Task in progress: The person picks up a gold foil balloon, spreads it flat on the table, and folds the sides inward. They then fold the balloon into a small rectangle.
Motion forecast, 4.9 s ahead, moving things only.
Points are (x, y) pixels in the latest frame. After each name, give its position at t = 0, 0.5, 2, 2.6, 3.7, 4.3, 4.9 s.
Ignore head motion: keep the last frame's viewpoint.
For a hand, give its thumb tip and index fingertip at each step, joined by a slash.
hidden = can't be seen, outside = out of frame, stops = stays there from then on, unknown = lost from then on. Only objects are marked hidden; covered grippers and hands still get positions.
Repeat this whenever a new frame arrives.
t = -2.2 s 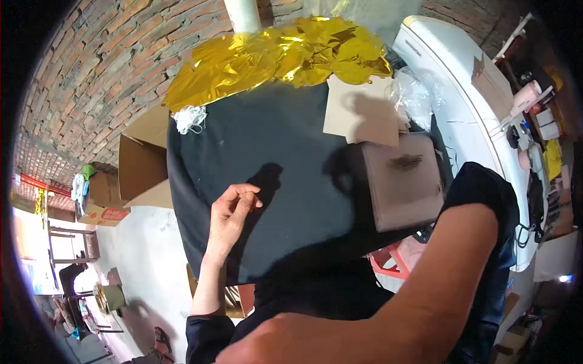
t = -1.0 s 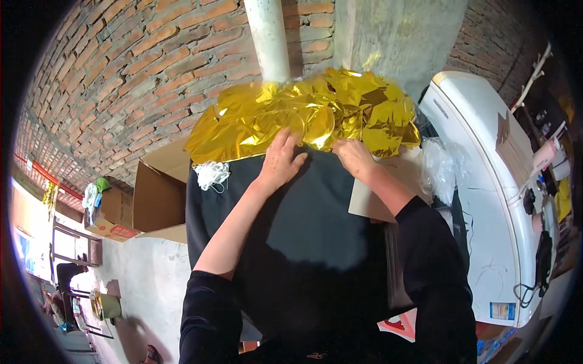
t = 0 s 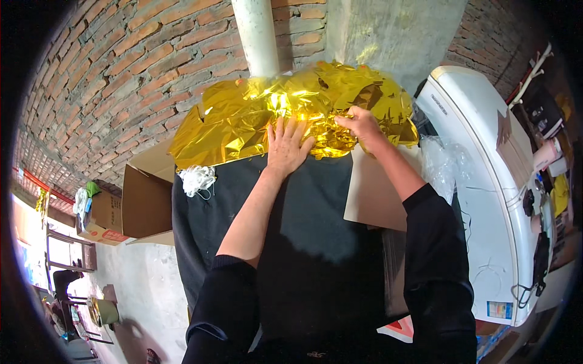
gold foil letter A balloon: hidden hidden (328, 116) (331, 102) (325, 37) outside (268, 232)
left hand: (312, 140)/(303, 119) (311, 140)/(301, 119) (316, 101)/(319, 104) (323, 91)/(326, 96) outside unknown
right hand: (334, 119)/(342, 124) (338, 111)/(341, 114) (352, 125)/(354, 110) (327, 126)/(326, 121) (307, 134)/(316, 116) (297, 130)/(308, 109) (342, 128)/(316, 122)

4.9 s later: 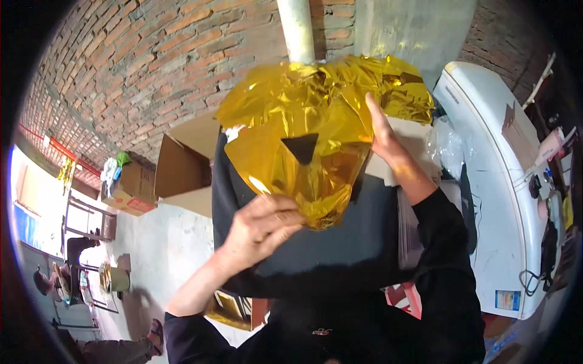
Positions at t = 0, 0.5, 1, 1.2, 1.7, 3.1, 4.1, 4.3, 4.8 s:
gold foil letter A balloon: (305, 168) (310, 218) (308, 219) (310, 223) (306, 221) hidden (310, 213) (309, 215) (306, 218)
left hand: (296, 228)/(300, 218) (299, 281)/(301, 273) (300, 235)/(292, 206) unknown
right hand: (369, 100)/(348, 97) (359, 167)/(359, 162) (346, 177)/(352, 170) (344, 231)/(344, 222) (345, 255)/(349, 246) (382, 160)/(382, 152) (264, 228)/(248, 208) (264, 177)/(256, 160) (306, 118)/(303, 103)

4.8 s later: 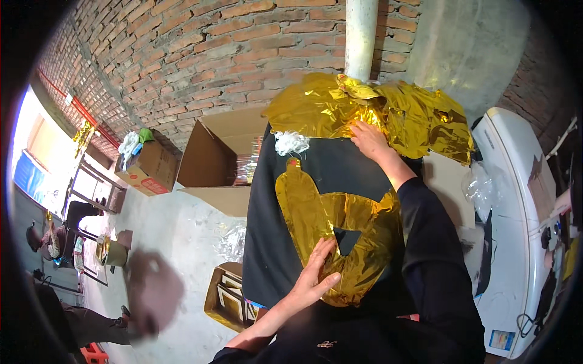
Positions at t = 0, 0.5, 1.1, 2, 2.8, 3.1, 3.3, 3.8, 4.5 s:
left hand: (341, 276)/(333, 241) (326, 196)/(324, 173) (346, 130)/(346, 119) (337, 108)/(332, 100) (348, 123)/(343, 114) (349, 124)/(346, 119) (343, 121)/(339, 117) (344, 116)/(343, 120) (330, 113)/(329, 115)
right hand: (353, 137)/(352, 121) (354, 131)/(359, 130) (353, 114)/(353, 109) (359, 143)/(358, 136) (360, 126)/(361, 123) (360, 116)/(359, 109) (357, 115)/(356, 106) (360, 119)/(356, 96) (341, 138)/(336, 128)

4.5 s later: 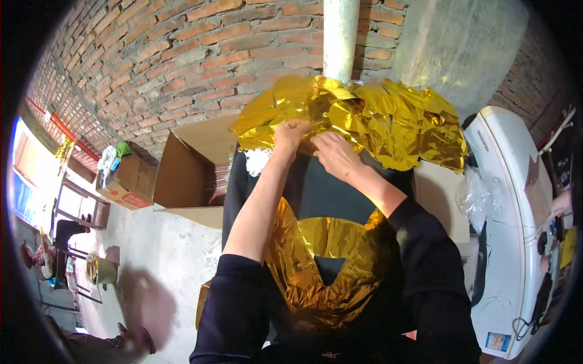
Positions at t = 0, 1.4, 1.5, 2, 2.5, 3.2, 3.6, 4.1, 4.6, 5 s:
gold foil letter balloon: (314, 123) (132, 120) (139, 113) (153, 174) (330, 223) (390, 176) (333, 238) (328, 238) stops
left hand: (305, 122)/(305, 123) (120, 98)/(123, 98) (129, 86)/(134, 83) (97, 113)/(121, 64) (341, 45)/outside (380, 191)/(348, 48) (305, 288)/(313, 268) (300, 292)/(310, 281) (301, 292)/(305, 285) (303, 289)/(301, 282)
right hand: (318, 151)/(313, 140) (313, 137)/(318, 119) (321, 131)/(325, 113) (394, 125)/(393, 122) (358, 260)/(344, 281) (397, 174)/(345, 179) (362, 179)/(354, 175) (365, 181)/(357, 177) (371, 173)/(370, 169) (375, 175)/(377, 170)

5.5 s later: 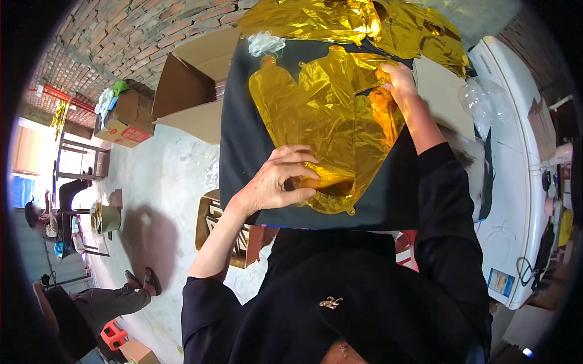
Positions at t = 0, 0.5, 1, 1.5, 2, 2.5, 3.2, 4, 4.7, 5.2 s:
gold foil letter balloon: (335, 118) (340, 124) (344, 126) (345, 126) (338, 133) stops
left hand: (310, 193)/(312, 175) (329, 146)/(331, 124) (353, 135)/(347, 106) unknown
right hand: (377, 62)/(384, 59) (380, 63)/(387, 61) (384, 67)/(389, 61) (399, 60)/(406, 52) (335, 94)/(337, 72) (355, 90)/(356, 65) (418, 49)/(430, 44) (373, 30)/(378, 10) (364, 46)/(369, 36) (380, 32)/(382, 31)

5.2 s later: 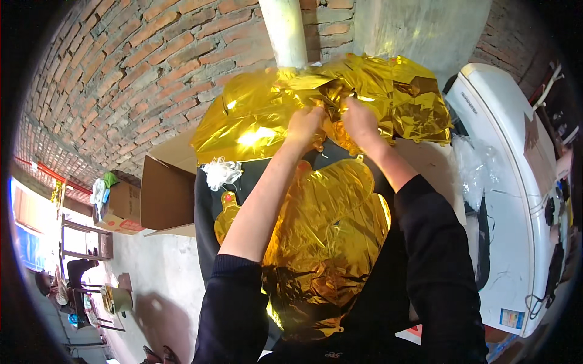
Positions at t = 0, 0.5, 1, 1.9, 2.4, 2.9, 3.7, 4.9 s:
crinkled gold foil balloon: (339, 114) (342, 112) (337, 105) (358, 109) (367, 93) (418, 190) (309, 302) (305, 296)
left hand: (314, 108)/(313, 115) (317, 108)/(312, 111) (321, 133)/(319, 122) (332, 125)/(329, 108) (336, 113)/(329, 77) (393, 182)/(393, 135) (249, 305)/(240, 286) (210, 291)/(207, 280)
right hand: (341, 111)/(343, 107) (370, 98)/(369, 101) (327, 122)/(328, 110) (388, 119)/(391, 117) (410, 57)/(412, 57) (436, 139)/(414, 128) (361, 302)/(359, 279) (358, 268)/(345, 245)

